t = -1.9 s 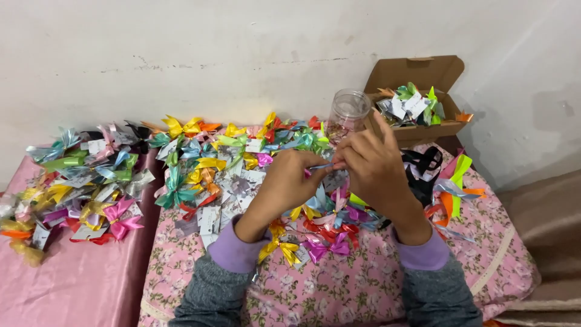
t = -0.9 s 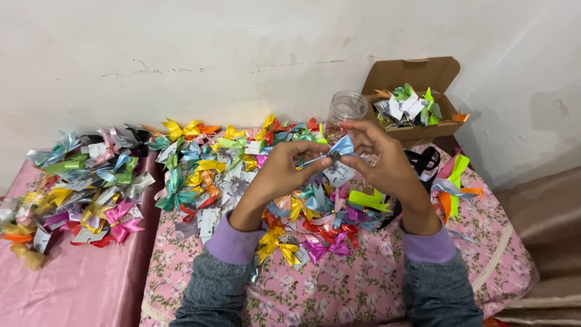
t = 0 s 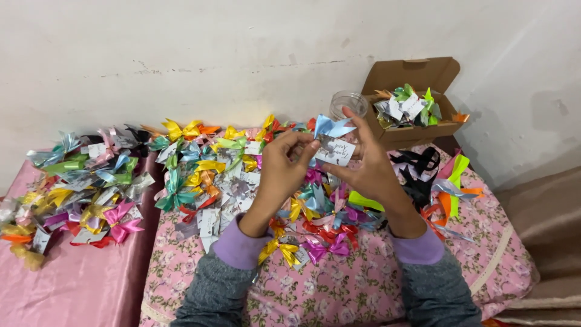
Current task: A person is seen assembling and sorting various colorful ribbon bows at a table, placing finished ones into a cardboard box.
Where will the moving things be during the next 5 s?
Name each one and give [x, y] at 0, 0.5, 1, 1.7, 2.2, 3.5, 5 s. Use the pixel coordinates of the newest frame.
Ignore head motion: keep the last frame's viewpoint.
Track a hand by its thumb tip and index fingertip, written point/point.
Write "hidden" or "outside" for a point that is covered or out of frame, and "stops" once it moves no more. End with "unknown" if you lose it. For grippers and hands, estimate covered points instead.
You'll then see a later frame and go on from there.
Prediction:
light blue ribbon bow with white tag: [331, 137] [326, 138] [327, 140] [329, 143] [331, 140] [417, 93] [417, 93]
left hand: [319, 144]/[315, 140] [314, 145]/[312, 144] [315, 146]/[314, 148] [315, 152]/[313, 151] [318, 154]/[315, 147] [313, 152]/[304, 132] [331, 178]/[333, 166]
right hand: [322, 169]/[343, 104] [334, 161]/[354, 105] [335, 162]/[359, 104] [342, 160]/[361, 103] [345, 156]/[351, 120] [432, 157]/[440, 156] [390, 134]/[388, 115]

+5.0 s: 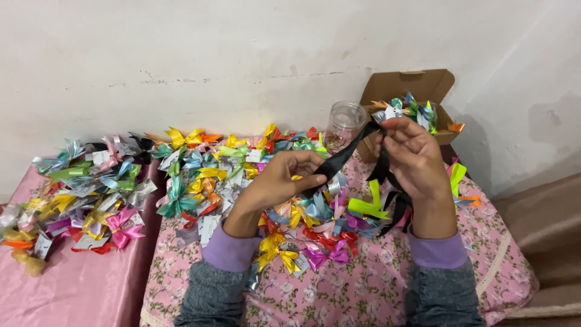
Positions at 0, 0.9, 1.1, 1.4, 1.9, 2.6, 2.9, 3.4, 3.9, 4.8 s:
black satin ribbon: [356, 144] [326, 150] [328, 150] [324, 153] [324, 156] [336, 165] [337, 170] [339, 178] [339, 179] [341, 173]
left hand: [330, 183]/[332, 172] [333, 160]/[324, 148] [337, 168]/[325, 144] [330, 164]/[324, 148] [327, 170]/[322, 151] [334, 182]/[332, 156] [333, 185]/[337, 160] [335, 190]/[337, 156] [339, 200]/[337, 162] [335, 176]/[336, 165]
right hand: [387, 142]/[385, 123] [336, 163]/[345, 132] [333, 162]/[346, 128] [342, 161]/[350, 123] [340, 159]/[353, 122] [356, 150]/[351, 122] [348, 163]/[346, 140] [338, 182]/[337, 154] [341, 184]/[340, 154] [345, 157]/[351, 131]

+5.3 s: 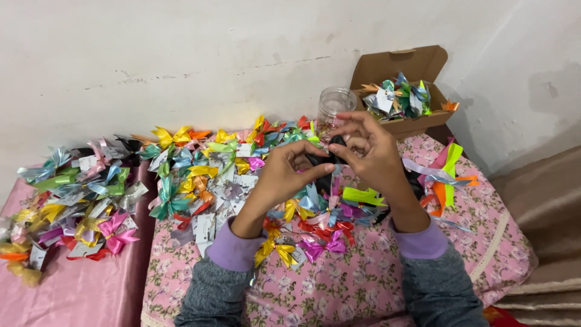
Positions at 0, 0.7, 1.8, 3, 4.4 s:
black satin ribbon: [328, 160] [327, 156] [322, 157] [314, 146] [307, 141]
left hand: [333, 170]/[328, 153] [324, 157]/[318, 137] [323, 161]/[319, 147] [313, 149]/[308, 139] [304, 142]/[301, 135]
right hand: [331, 149]/[339, 114] [328, 144]/[332, 123] [322, 154]/[328, 124] [329, 153]/[332, 118] [331, 112]/[325, 111]

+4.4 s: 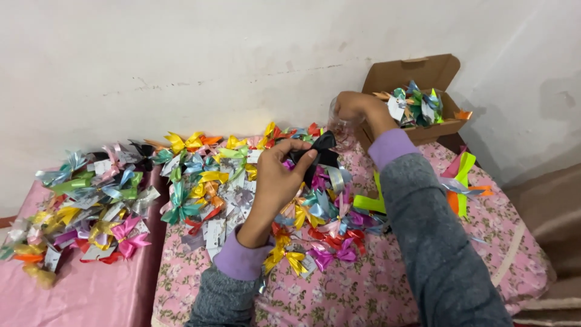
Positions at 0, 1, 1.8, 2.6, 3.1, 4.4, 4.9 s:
black satin ribbon: [317, 151] [311, 151] [324, 160] [335, 165] [338, 160] [318, 146] [324, 148]
thin gold twist tie: hidden hidden [335, 150] [331, 140] [330, 153] [312, 149] [321, 146]
left hand: [314, 152]/[311, 145] [308, 152]/[305, 146] [328, 162]/[321, 153] [338, 167]/[328, 156] [332, 161]/[326, 150] [312, 142]/[311, 137] [320, 149]/[321, 144]
right hand: [340, 121]/[334, 119] [342, 113]/[341, 107] [329, 165]/[340, 147] [331, 151]/[339, 138] [329, 161]/[330, 152] [308, 158]/[313, 158] [320, 154]/[326, 120]

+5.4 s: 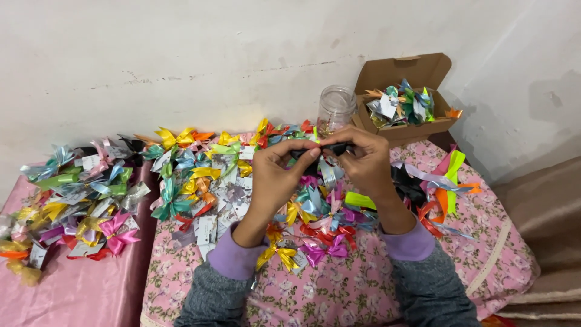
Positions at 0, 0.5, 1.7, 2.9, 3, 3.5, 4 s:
black satin ribbon: [323, 150] [325, 151] [311, 157] [332, 157] [332, 157] [320, 156] [321, 158]
left hand: [322, 152]/[318, 143] [324, 157]/[318, 144] [321, 154]/[319, 145] [324, 156]/[329, 150] [322, 154]/[328, 148] [324, 158]/[318, 156] [324, 158]/[320, 156]
right hand: [322, 148]/[324, 144] [323, 151]/[326, 143] [323, 150]/[320, 155] [332, 147]/[336, 146] [330, 147]/[334, 146] [331, 148]/[329, 151] [334, 147]/[330, 149]

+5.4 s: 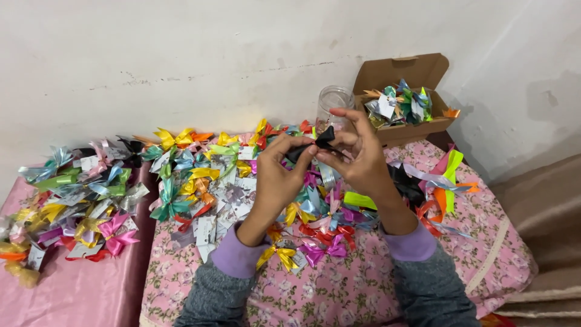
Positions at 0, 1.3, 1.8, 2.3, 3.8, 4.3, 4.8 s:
black satin ribbon: [317, 144] [329, 162] [329, 159] [328, 156] [320, 151] [317, 142] [313, 144]
thin gold twist tie: [316, 144] [328, 159] [327, 157] [325, 153] [323, 148] [317, 143] [314, 147]
left hand: [314, 148]/[312, 143] [330, 162]/[330, 156] [328, 160]/[326, 155] [327, 157]/[327, 152] [321, 154]/[321, 152] [315, 147]/[315, 145] [309, 146]/[310, 144]
right hand: [317, 156]/[333, 106] [341, 150]/[340, 157] [345, 147]/[344, 145] [343, 143]/[343, 141] [329, 146]/[327, 141] [332, 139]/[346, 137] [316, 158]/[317, 157]

